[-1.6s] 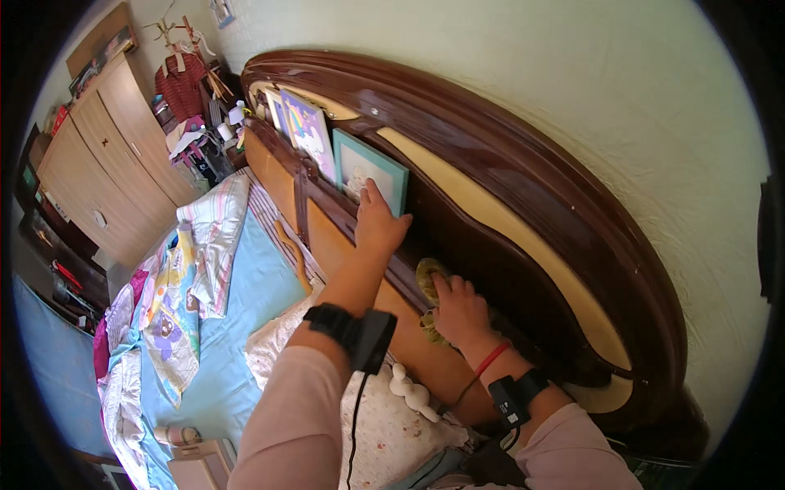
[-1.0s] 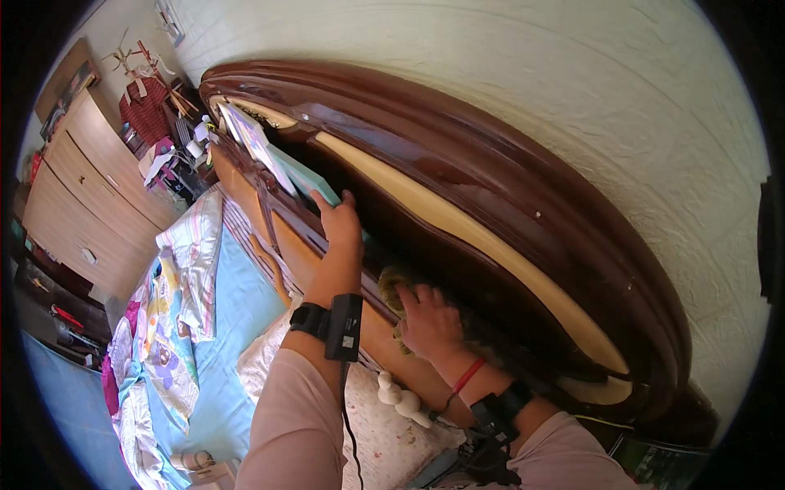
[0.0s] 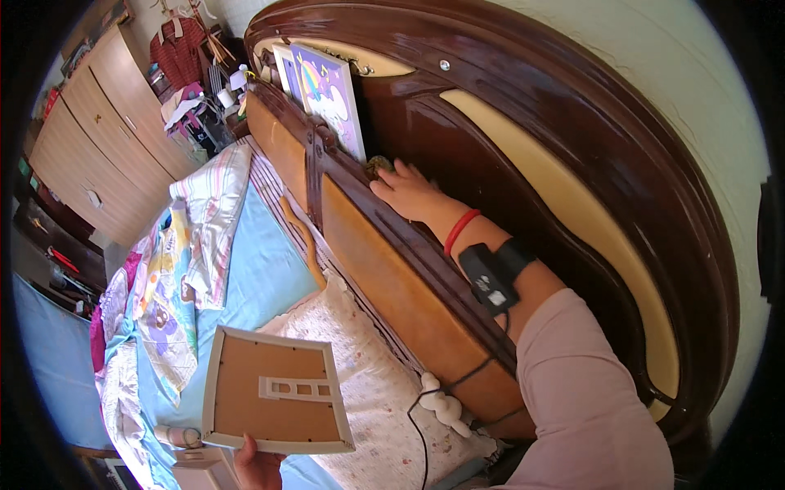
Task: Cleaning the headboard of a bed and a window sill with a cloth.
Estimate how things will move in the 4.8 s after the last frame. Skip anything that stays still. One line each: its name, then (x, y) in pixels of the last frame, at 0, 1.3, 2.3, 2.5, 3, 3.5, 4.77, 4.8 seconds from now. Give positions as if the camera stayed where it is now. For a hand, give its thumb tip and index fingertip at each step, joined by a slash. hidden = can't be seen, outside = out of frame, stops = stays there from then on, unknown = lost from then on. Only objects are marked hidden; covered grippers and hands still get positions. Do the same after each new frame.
teal picture frame: (276, 390) (339, 297) (432, 162) (431, 165) (419, 162) stops
olive yellow cloth: (380, 169) (546, 339) (547, 343) (544, 347) (539, 343) (569, 363) (560, 117) (548, 113)
left hand: (243, 435)/(253, 417) (288, 368)/(304, 330) (488, 222)/(452, 164) (480, 212)/(457, 146) (457, 255)/(452, 184) (271, 452)/(257, 419) (327, 475)/(307, 455) (328, 469)/(307, 448)
right hand: (372, 188)/(385, 169) (582, 373)/(548, 360) (571, 372)/(546, 363) (565, 374)/(546, 364) (561, 371)/(543, 350) (586, 388)/(573, 375) (557, 119)/(567, 51) (546, 109)/(555, 43)

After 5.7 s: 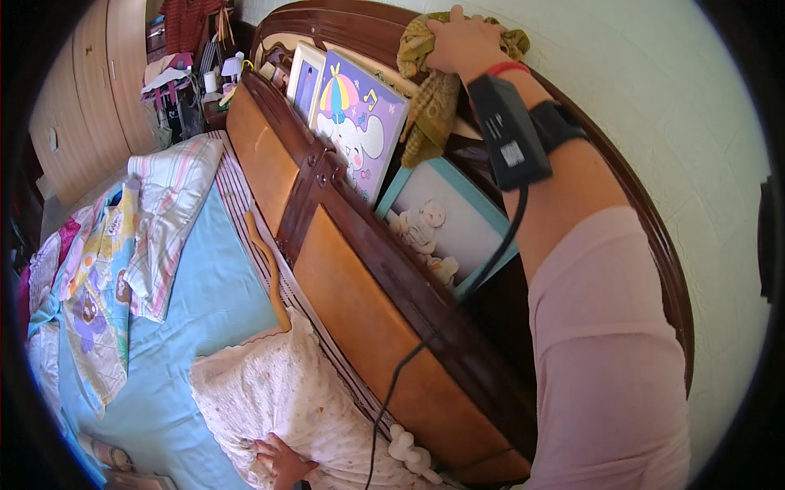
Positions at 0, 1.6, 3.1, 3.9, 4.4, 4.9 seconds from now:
olive yellow cloth: (435, 73) (625, 449) outside (511, 472) outside outside
cream rectangular case: outside outside (522, 482) outside outside (510, 489)
left hand: (323, 464)/(264, 439) outside/(213, 483) outside/(493, 464) outside outside outside/(491, 473)
right hand: (443, 53)/(441, 28) (609, 459)/(637, 448) outside/(552, 480) (494, 468)/(508, 451) outside outside/(554, 481)

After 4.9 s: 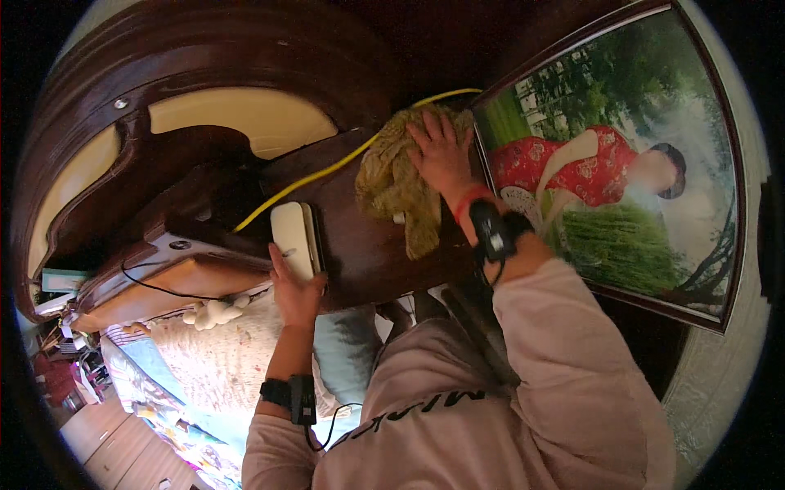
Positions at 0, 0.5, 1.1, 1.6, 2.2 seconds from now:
olive yellow cloth: (405, 171) (413, 217) (427, 303) (386, 356) (435, 379)
left hand: (319, 278)/(267, 245) (331, 259)/(269, 232) (297, 354)/(276, 327) (313, 363)/(306, 329) (493, 428)/(527, 403)
right hand: (411, 152)/(411, 126) (426, 224)/(432, 191) (435, 322)/(432, 291) (384, 364)/(384, 333) (435, 394)/(437, 373)

